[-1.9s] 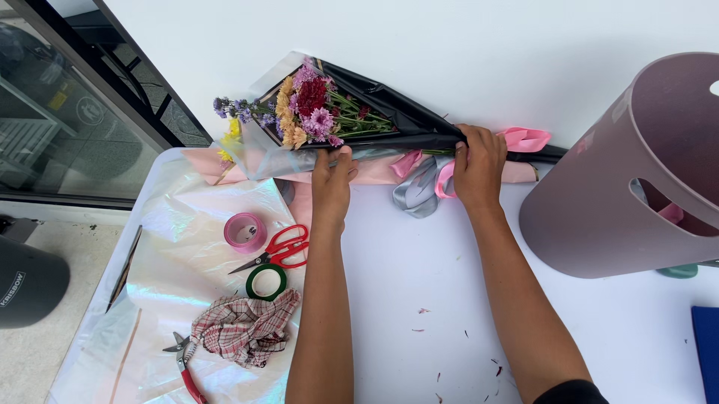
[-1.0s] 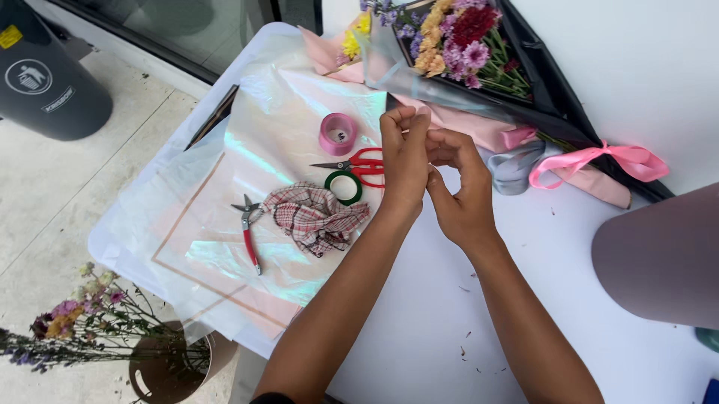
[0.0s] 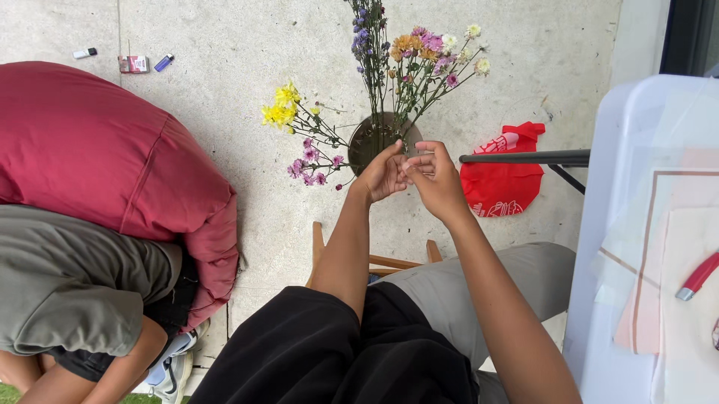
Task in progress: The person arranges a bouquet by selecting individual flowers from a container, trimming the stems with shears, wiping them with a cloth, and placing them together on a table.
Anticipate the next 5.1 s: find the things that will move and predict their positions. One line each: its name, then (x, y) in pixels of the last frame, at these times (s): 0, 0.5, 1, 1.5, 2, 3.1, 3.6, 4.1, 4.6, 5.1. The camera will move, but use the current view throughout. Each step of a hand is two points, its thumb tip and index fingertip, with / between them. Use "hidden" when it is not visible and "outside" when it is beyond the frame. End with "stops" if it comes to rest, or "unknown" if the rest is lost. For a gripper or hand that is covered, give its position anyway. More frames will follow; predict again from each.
pink chrysanthemum stem: (324, 167) (324, 167) (325, 121) (410, 138) (391, 179) (383, 152) (423, 152) (486, 233) (618, 290) (421, 127)
red-handled pruning shears: (699, 275) (699, 275) (699, 275) (699, 275) (699, 275) (699, 275) (699, 275) (699, 275) outside (567, 195)
yellow chrysanthemum stem: (292, 112) (292, 112) (316, 84) (456, 108) (452, 65) stops
left hand: (404, 141)/(409, 169) (354, 160)/(346, 166) (355, 138)/(331, 146) (406, 156)/(401, 163) (390, 186)/(391, 175) (390, 172)/(392, 167) (416, 169)/(416, 165) (471, 212)/(471, 207) (517, 224)/(517, 220) (424, 142)/(420, 142)
right hand: (408, 168)/(418, 147) (396, 189)/(408, 165) (392, 189)/(405, 166) (406, 189)/(421, 165) (398, 184)/(395, 174) (404, 185)/(399, 165) (414, 192)/(418, 166) outside outside (621, 247)/(596, 240)

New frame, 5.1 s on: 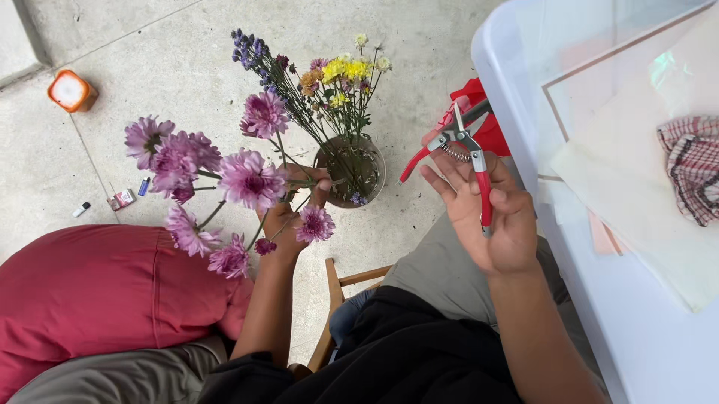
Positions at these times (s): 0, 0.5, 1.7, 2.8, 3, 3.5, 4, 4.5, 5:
pink chrysanthemum stem: (253, 183) (191, 190) (182, 172) (193, 167) (189, 163) (252, 166) (333, 184) (454, 179) (478, 68)
red-handled pruning shears: (458, 155) (389, 176) (366, 205) (367, 197) (382, 205) (595, 166) (601, 170) stops
red and white checked cloth: (693, 166) (693, 166) (693, 166) (693, 166) (693, 166) (693, 166) (693, 166) (696, 185) (484, 271)
left hand: (326, 167)/(327, 167) (288, 178)/(287, 177) (252, 174)/(255, 168) (254, 170)/(257, 165) (254, 170)/(257, 166) (286, 169)/(285, 168) (333, 182)/(355, 185) (601, 233)/(544, 186) (604, 125)/(550, 137)
right hand: (496, 187)/(483, 188) (404, 177)/(394, 177) (371, 199)/(365, 206) (375, 200)/(374, 211) (384, 197)/(380, 206) (586, 204)/(611, 157) (656, 186)/outside outside (531, 309)/(531, 297)

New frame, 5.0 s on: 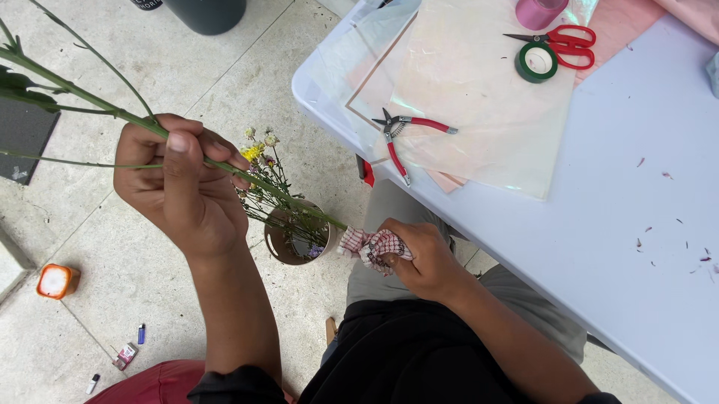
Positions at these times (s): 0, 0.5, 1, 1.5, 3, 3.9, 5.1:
pink chrysanthemum stem: (157, 130) (141, 125) (190, 115) (198, 115) (671, 286) (581, 232) (581, 232)
red-handled pruning shears: (402, 135) (402, 135) (402, 135) (402, 135) (402, 135) (402, 135) (381, 173)
red and white checked cloth: (374, 247) (383, 260) (408, 257) (417, 257) (424, 100) stops
left hand: (178, 130)/(196, 143) (154, 127)/(168, 144) (213, 125)/(221, 140) (211, 123)/(217, 138) outside (702, 337)/(699, 324) (280, 186)/(279, 185)
right hand: (383, 250)/(379, 242) (383, 261)/(377, 264) (413, 255)/(408, 260) (415, 257)/(419, 262) outside outside (382, 207)/(366, 161)

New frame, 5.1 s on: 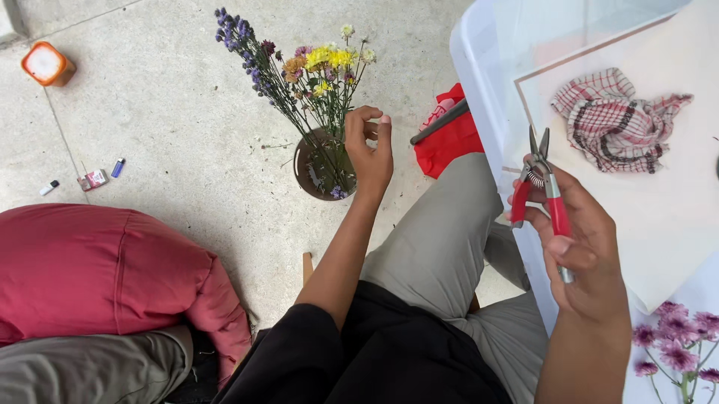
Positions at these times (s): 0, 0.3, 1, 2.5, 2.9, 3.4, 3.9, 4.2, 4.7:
pink chrysanthemum stem: hidden hidden (286, 99) (286, 99) (286, 99) (286, 99) (286, 99) (308, 92) (290, 97)
red-handled pruning shears: (541, 191) (420, 185) (400, 175) (414, 182) (415, 181) (405, 180) (396, 179) stops
orange chrysanthemum stem: (294, 72) (294, 72) (320, 103) (272, 166) (259, 161) (247, 173) stops
left hand: (381, 119)/(380, 118) (337, 124)/(316, 124) (341, 130)/(333, 131) (304, 156)/(303, 162) (296, 146)/(282, 163) (319, 132)/(309, 149) (322, 114)/(305, 124) (325, 114)/(319, 118) (306, 126)/(298, 117)
right hand: (545, 243)/(532, 166) (442, 215)/(410, 182) (421, 187)/(387, 170) (434, 198)/(402, 174) (430, 192)/(401, 169) (418, 190)/(393, 172) (408, 191)/(386, 173) stops

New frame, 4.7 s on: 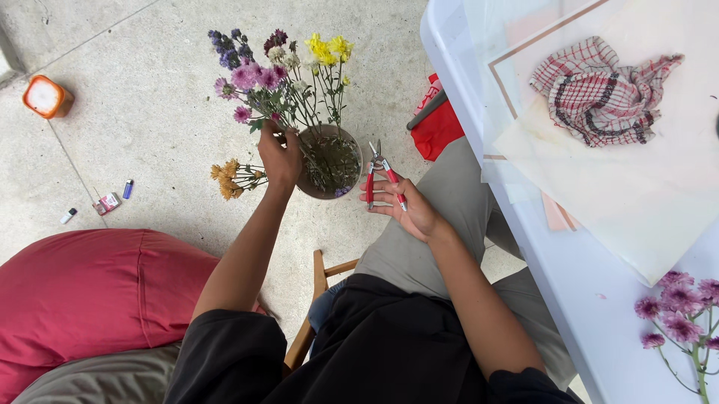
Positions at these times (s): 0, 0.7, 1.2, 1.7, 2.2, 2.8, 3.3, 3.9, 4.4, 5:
pink chrysanthemum stem: (267, 103) (198, 149) (159, 195) (129, 212) (131, 210) (123, 209) (131, 202) (137, 196) (188, 175) (269, 171)
red-handled pruning shears: (381, 174) (381, 174) (346, 176) (353, 173) (353, 178) (350, 183) (352, 180) (364, 196) (539, 152) (561, 154)
red and white checked cloth: (599, 93) (599, 93) (599, 93) (599, 93) (599, 93) (599, 93) (599, 93) (599, 93) (599, 93) (583, 85)
left hand: (287, 131)/(277, 122) (226, 159)/(220, 157) (207, 189)/(196, 183) (183, 205)/(174, 202) (184, 202)/(174, 200) (177, 202)/(170, 200) (180, 197)/(173, 195) (177, 199)/(167, 199) (164, 177)/(147, 172) (248, 185)/(243, 151)
right hand: (391, 187)/(370, 170) (391, 176)/(369, 171) (355, 164)/(347, 177) (359, 167)/(350, 174) (358, 171)/(351, 179) (353, 178)/(348, 185) (355, 180)/(355, 191) (367, 198)/(362, 206) (520, 190)/(569, 139) (600, 110)/(630, 91)

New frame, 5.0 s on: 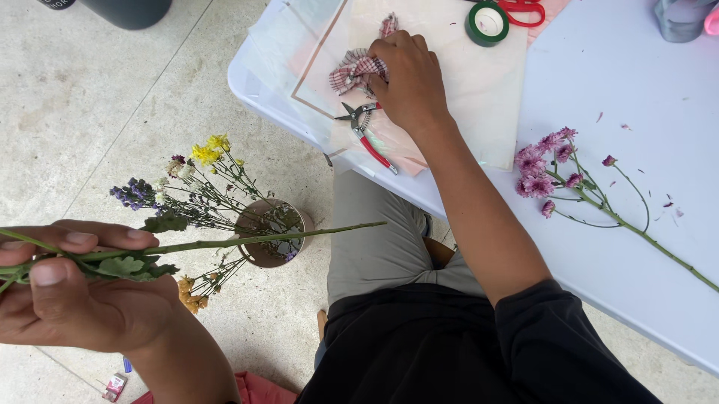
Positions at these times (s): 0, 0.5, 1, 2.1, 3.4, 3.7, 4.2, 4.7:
pink chrysanthemum stem: (112, 256) (89, 286) (122, 212) (123, 193) (111, 208) (136, 170) (455, 154) (673, 185)
red and white checked cloth: (363, 67) (375, 264) (407, 285) (437, 267) (447, 161) (400, 31) stops
left hand: (40, 266)/(35, 248) outside/(44, 286) (28, 209)/(64, 195) (18, 190)/(51, 186) (20, 226)/(52, 212) (107, 155)/(93, 161) (537, 168)/(523, 154) outside
right hand: (368, 78)/(374, 56) (392, 265)/(386, 253) (424, 285)/(417, 290) (435, 268)/(427, 262) (429, 144)/(435, 157) (409, 64)/outside (605, 262)/(585, 239) outside

